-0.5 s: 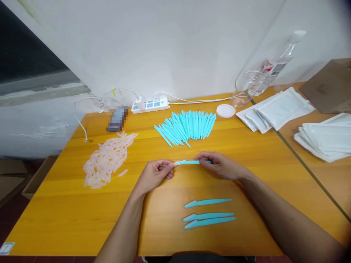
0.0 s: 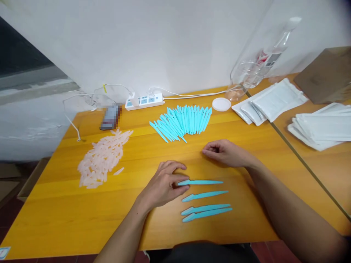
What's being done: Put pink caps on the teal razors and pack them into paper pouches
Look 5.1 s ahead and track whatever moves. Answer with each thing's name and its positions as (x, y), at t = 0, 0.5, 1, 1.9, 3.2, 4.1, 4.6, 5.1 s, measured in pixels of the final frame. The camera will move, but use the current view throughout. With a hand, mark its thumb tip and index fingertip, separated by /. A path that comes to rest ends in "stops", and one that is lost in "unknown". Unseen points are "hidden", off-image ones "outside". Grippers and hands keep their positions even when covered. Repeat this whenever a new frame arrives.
teal razor: (200, 183) (203, 194) stops
teal razor: hidden hidden (164, 133) (189, 153) (188, 154) (203, 185) (202, 189) (202, 189)
teal razor: hidden hidden hidden hidden hidden hidden (160, 134) (169, 140)
translucent pink cap: (183, 183) (185, 194) stops
translucent pink cap: (118, 172) (118, 172) (121, 168) (160, 152) (173, 156) (185, 183) (186, 189) (186, 189)
left hand: (188, 188)/(191, 181) (162, 174)/(168, 165) (120, 174)/(121, 171) (160, 157)/(164, 153) (170, 158)/(170, 164) (193, 184)/(196, 183) (169, 164)/(174, 157) (107, 169)/(105, 166)
right hand: (202, 153)/(208, 159) (174, 142)/(177, 141) (165, 130)/(165, 133) (196, 154)/(191, 155) (195, 156)/(187, 155) (204, 159)/(207, 164) (175, 143)/(177, 143) unknown

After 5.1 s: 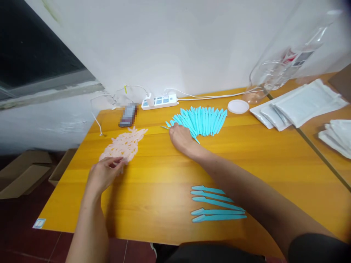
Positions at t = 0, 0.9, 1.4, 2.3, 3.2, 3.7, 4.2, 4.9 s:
teal razor: (183, 140) (203, 152) (200, 152) (213, 187) stops
teal razor: hidden hidden hidden hidden (174, 132) (191, 149) (197, 150) (214, 184)
translucent pink cap: (125, 160) (177, 150) (184, 152) (196, 186) stops
translucent pink cap: hidden hidden hidden hidden (139, 147) (171, 145) (178, 148) (198, 181)
left hand: (125, 162)/(122, 160) (175, 149)/(174, 149) (181, 150)/(180, 151) (190, 171)/(196, 164) (140, 150)/(139, 150) (170, 144)/(168, 141) (176, 147)/(174, 146) (201, 177)/(205, 171)

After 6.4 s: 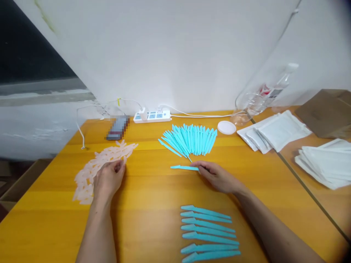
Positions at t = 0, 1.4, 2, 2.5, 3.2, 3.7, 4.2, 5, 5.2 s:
teal razor: (188, 168) (188, 167) (198, 194) (206, 204) stops
teal razor: hidden hidden hidden (171, 148) (166, 149) (178, 164) (188, 171) (203, 199) (203, 199)
translucent pink cap: (124, 160) (167, 165) (182, 193) (188, 203) stops
translucent pink cap: hidden hidden hidden hidden (123, 164) (132, 159) (171, 171) (187, 198) (187, 198)
left hand: (124, 164)/(123, 162) (162, 164)/(163, 165) (187, 196)/(191, 191) (185, 189)/(191, 185) (124, 167)/(125, 164) (131, 160)/(131, 159) (168, 170)/(169, 172) (190, 190)/(195, 182) (185, 185)/(190, 181)
right hand: (198, 168)/(191, 169) (199, 167)/(188, 165) (206, 177)/(209, 183) (196, 159)/(196, 159) (171, 152)/(173, 154) (185, 163)/(184, 167) (198, 171)/(198, 176) (234, 175)/(235, 179) (277, 166)/(282, 165)

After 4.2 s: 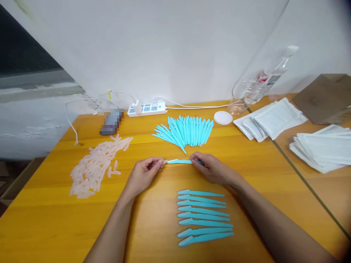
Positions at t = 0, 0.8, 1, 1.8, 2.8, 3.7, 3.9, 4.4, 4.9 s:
teal razor: (184, 161) (198, 188) (198, 188) (198, 188) (198, 188) (204, 184) (205, 185) (194, 155) hidden
translucent pink cap: (166, 162) (182, 188) (182, 188) (182, 188) (182, 188) hidden hidden (181, 153) hidden
white paper pouch: (326, 148) (326, 148) (326, 148) hidden (291, 198) (262, 167) (264, 169) (250, 172) (258, 170)
left hand: (163, 162)/(164, 163) (185, 179)/(190, 171) (180, 176)/(185, 171) (173, 170)/(176, 167) (225, 168)/(231, 154) (210, 184)/(209, 187) (211, 183)/(210, 184) (185, 154)/(183, 150) (209, 193)/(210, 195)
right hand: (193, 161)/(193, 166) (228, 163)/(230, 167) (271, 153)/(277, 152) unknown

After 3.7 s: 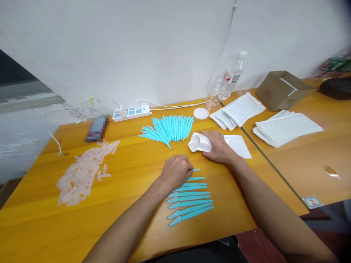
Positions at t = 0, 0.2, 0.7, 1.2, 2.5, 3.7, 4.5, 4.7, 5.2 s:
teal razor: (188, 188) (188, 188) (188, 188) (188, 188) (188, 188) (188, 188) (176, 175) (164, 154) (187, 157)
teal razor: (190, 185) (190, 185) (190, 185) (190, 185) (192, 185) (178, 153) hidden hidden hidden
teal razor: (186, 171) (187, 172) (174, 147) hidden hidden hidden hidden hidden hidden
translucent pink cap: (171, 191) (171, 191) (171, 191) (171, 191) (171, 191) (171, 191) (154, 157) (150, 149) hidden
translucent pink cap: (171, 186) (171, 186) (171, 186) hidden hidden (169, 151) hidden hidden hidden
white paper pouch: (220, 146) (221, 147) (209, 150) (215, 147) (207, 149) (201, 151) (212, 150) (212, 150) (208, 149)
left hand: (192, 171)/(192, 173) (193, 169)/(192, 171) (166, 147)/(166, 145) (191, 178)/(192, 179) (189, 176)/(190, 177) (170, 151)/(169, 150) (184, 172)/(187, 166) (156, 153)/(151, 145) (190, 159)/(193, 164)
right hand: (204, 150)/(199, 132) (203, 154)/(197, 134) (195, 159)/(187, 141) (196, 158)/(188, 140) (192, 161)/(184, 141) (193, 162)/(183, 142) (193, 161)/(185, 143) (193, 162)/(185, 143) (190, 162)/(183, 144)

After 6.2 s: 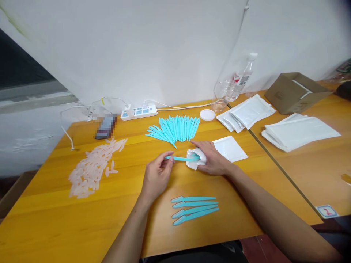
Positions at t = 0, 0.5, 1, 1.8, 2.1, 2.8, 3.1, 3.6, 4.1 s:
teal razor: (194, 199) (194, 199) (200, 198) (174, 167) (178, 168) (179, 153) (190, 159) hidden hidden
teal razor: (182, 159) (193, 157) hidden hidden hidden hidden hidden hidden hidden
teal razor: (195, 204) (195, 204) (195, 204) (195, 204) (195, 204) (195, 204) (195, 204) (199, 200) (168, 164)
translucent pink cap: (177, 199) (177, 199) (170, 185) (162, 168) (164, 162) (169, 147) hidden hidden hidden
left hand: (173, 158)/(172, 152) (191, 161)/(196, 161) (205, 196)/(205, 198) (185, 177)/(189, 173) (178, 168)/(179, 170) (174, 152)/(166, 147) (187, 161)/(188, 164) (203, 200)/(203, 201) (168, 160)/(162, 150)

